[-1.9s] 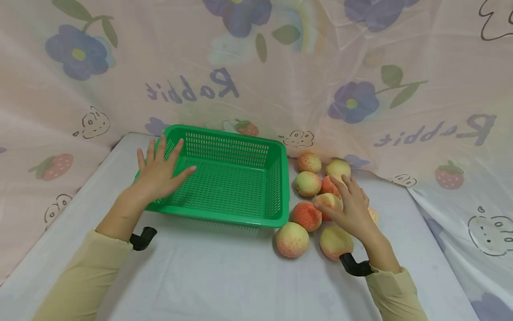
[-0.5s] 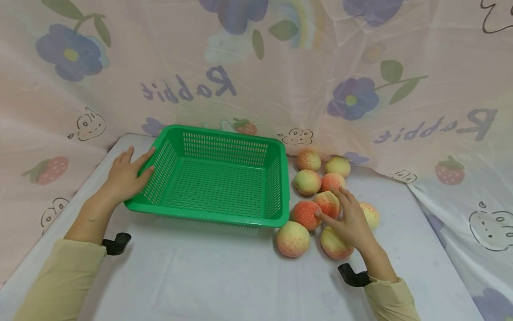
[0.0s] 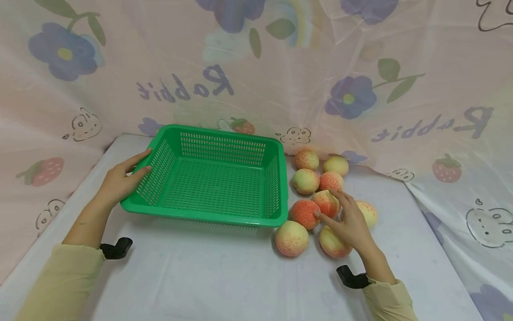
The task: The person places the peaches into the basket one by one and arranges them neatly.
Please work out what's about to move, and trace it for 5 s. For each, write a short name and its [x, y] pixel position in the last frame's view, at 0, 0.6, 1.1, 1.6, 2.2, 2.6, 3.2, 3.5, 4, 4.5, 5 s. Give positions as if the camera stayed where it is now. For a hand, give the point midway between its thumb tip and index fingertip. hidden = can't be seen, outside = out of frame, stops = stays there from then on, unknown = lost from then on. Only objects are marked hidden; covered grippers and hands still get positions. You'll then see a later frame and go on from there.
yellow peach with red blush: [325, 204] [325, 204] [326, 204] [327, 204] [328, 204] [334, 194] [322, 173] [309, 165] [290, 157] [272, 152] [257, 150]
right hand: [326, 203] [328, 203] [330, 201] [332, 199] [334, 200] [341, 190] [326, 168] [314, 159] [295, 150] [277, 144] [261, 144]

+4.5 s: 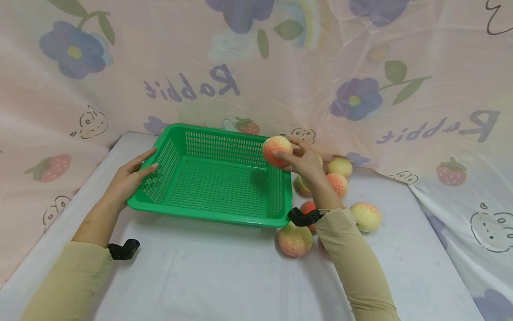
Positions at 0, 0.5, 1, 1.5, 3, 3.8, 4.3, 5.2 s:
yellow peach with red blush: [277, 152] [263, 150] [254, 156] [253, 164] [237, 169] stops
right hand: [282, 144] [266, 144] [257, 150] [257, 157] [277, 156] [307, 164] [315, 180] [316, 202]

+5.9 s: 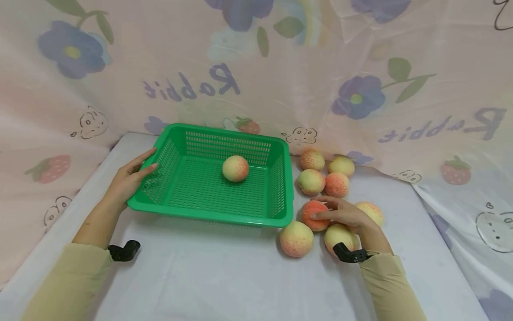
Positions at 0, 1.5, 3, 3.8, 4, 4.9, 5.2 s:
mostly red peach: [316, 216] [306, 162] [261, 152] [257, 158] [258, 160] [254, 165] [254, 165]
right hand: [314, 210] [309, 153] [261, 143] [256, 150] [258, 151] [263, 151] [271, 152]

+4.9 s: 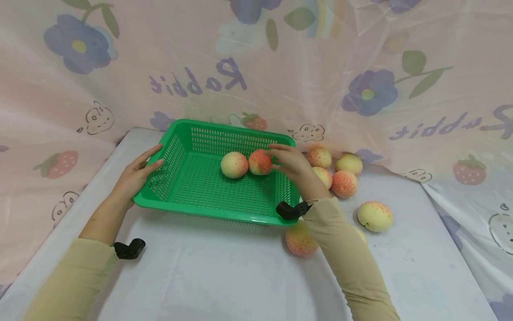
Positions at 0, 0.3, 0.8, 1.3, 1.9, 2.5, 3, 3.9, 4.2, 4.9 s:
yellow-green and red peach: [321, 178] [321, 178] [321, 178] [321, 178] [321, 178] [313, 183] [305, 182] [308, 174] [316, 165] [302, 147]
right hand: [270, 148] [278, 149] [297, 153] [311, 160] [320, 164] [319, 174] [308, 177] [312, 167] [320, 157] [309, 139]

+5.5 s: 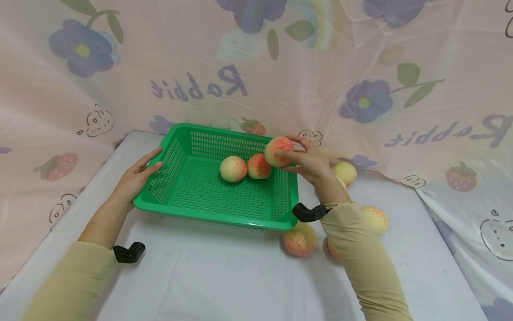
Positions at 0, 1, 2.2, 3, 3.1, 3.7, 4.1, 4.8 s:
yellow-green and red peach: [280, 152] [255, 175] [256, 190] stops
right hand: [285, 144] [255, 168] [257, 182] [278, 163] [287, 159] [318, 161] [330, 164] [339, 172]

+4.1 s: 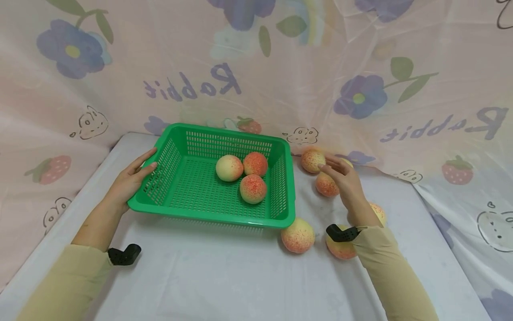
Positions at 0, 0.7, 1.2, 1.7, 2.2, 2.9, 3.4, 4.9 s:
pink and cream peach: [327, 184] [327, 184] [327, 185] [321, 186] [311, 184] [307, 162] [290, 150] [234, 164]
right hand: [326, 161] [335, 168] [332, 176] [325, 179] [314, 177] [309, 155] [294, 144] [234, 158]

